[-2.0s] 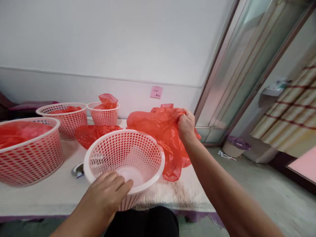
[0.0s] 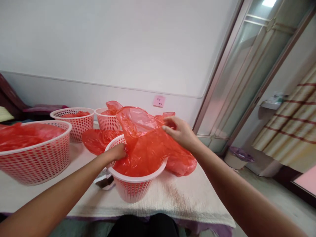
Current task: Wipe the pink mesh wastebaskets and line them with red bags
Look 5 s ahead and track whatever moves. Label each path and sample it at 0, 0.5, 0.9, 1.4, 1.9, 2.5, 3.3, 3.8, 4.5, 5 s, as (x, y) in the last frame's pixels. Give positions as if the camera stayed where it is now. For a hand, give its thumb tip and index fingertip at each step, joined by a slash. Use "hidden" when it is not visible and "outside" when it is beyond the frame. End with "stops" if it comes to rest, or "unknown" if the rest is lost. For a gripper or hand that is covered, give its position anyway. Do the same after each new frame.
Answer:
small pink mesh wastebasket: (135, 174) (135, 174) (135, 174) (135, 174) (134, 172) (133, 175) (135, 172) (132, 168) (128, 176) (127, 176)
red plastic bag: (146, 145) (141, 143) (139, 149) (137, 148) (136, 158) (136, 158) (137, 158) (134, 165) (129, 176) (128, 176)
right hand: (160, 129)/(160, 119) (157, 143)/(149, 143) (155, 164)/(151, 167) (142, 170)/(146, 175) (154, 185)/(149, 190) (164, 174)/(162, 175) (166, 149)/(166, 148) (165, 152)/(164, 146) (166, 152)/(165, 147) (156, 141)/(154, 140)

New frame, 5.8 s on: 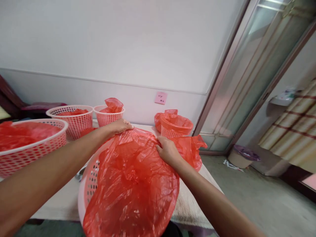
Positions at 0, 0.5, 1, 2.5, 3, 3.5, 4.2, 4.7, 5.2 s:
small pink mesh wastebasket: (128, 183) (129, 183) (134, 179) (135, 179) (139, 173) (137, 169) (132, 183) stops
red plastic bag: (134, 183) (133, 183) (135, 179) (135, 179) (139, 172) (137, 168) (132, 183) stops
left hand: (134, 128)/(129, 130) (132, 132)/(128, 134) (112, 126)/(109, 136) (105, 147)/(104, 148) (94, 160)/(99, 158) (104, 144)/(104, 147) (120, 149)/(116, 148) (120, 146)/(115, 145) (117, 138)/(109, 141)
right hand: (158, 145)/(157, 146) (159, 146)/(152, 137) (161, 146)/(154, 140) (161, 146)/(154, 139) (162, 146)/(156, 140) (161, 146)/(155, 143) (160, 149)/(153, 143) stops

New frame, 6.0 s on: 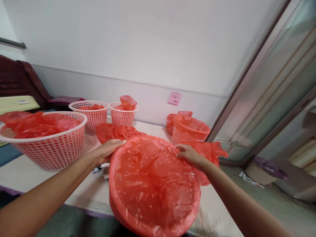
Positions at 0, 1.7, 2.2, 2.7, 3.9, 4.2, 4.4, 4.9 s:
red plastic bag: (154, 184) (153, 184) (151, 185) (151, 175) (153, 176) (155, 179) (155, 180) (165, 165)

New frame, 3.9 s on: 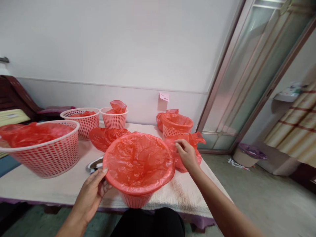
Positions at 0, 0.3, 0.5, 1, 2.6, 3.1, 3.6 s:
small pink mesh wastebasket: (138, 171) (138, 170) (138, 171) (144, 171) (146, 120) stops
red plastic bag: (138, 162) (138, 162) (138, 163) (146, 151) (146, 113) stops
left hand: (109, 169)/(107, 173) (111, 170)/(109, 169) (111, 171)/(111, 171) (114, 178)/(118, 183) unknown
right hand: (174, 144)/(173, 145) (165, 186)/(157, 176) (168, 181)/(161, 181) (172, 162)/(168, 164) (151, 118)/(150, 118) (148, 128)/(147, 124) (148, 174)/(144, 168)

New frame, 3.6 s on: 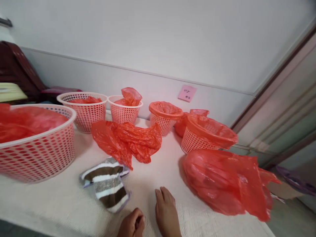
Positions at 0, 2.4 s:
large pink mesh wastebasket: (35, 144) (127, 193)
crumpled red plastic bag: (27, 123) outside
right hand: (163, 202)/(156, 190) outside/(242, 211)

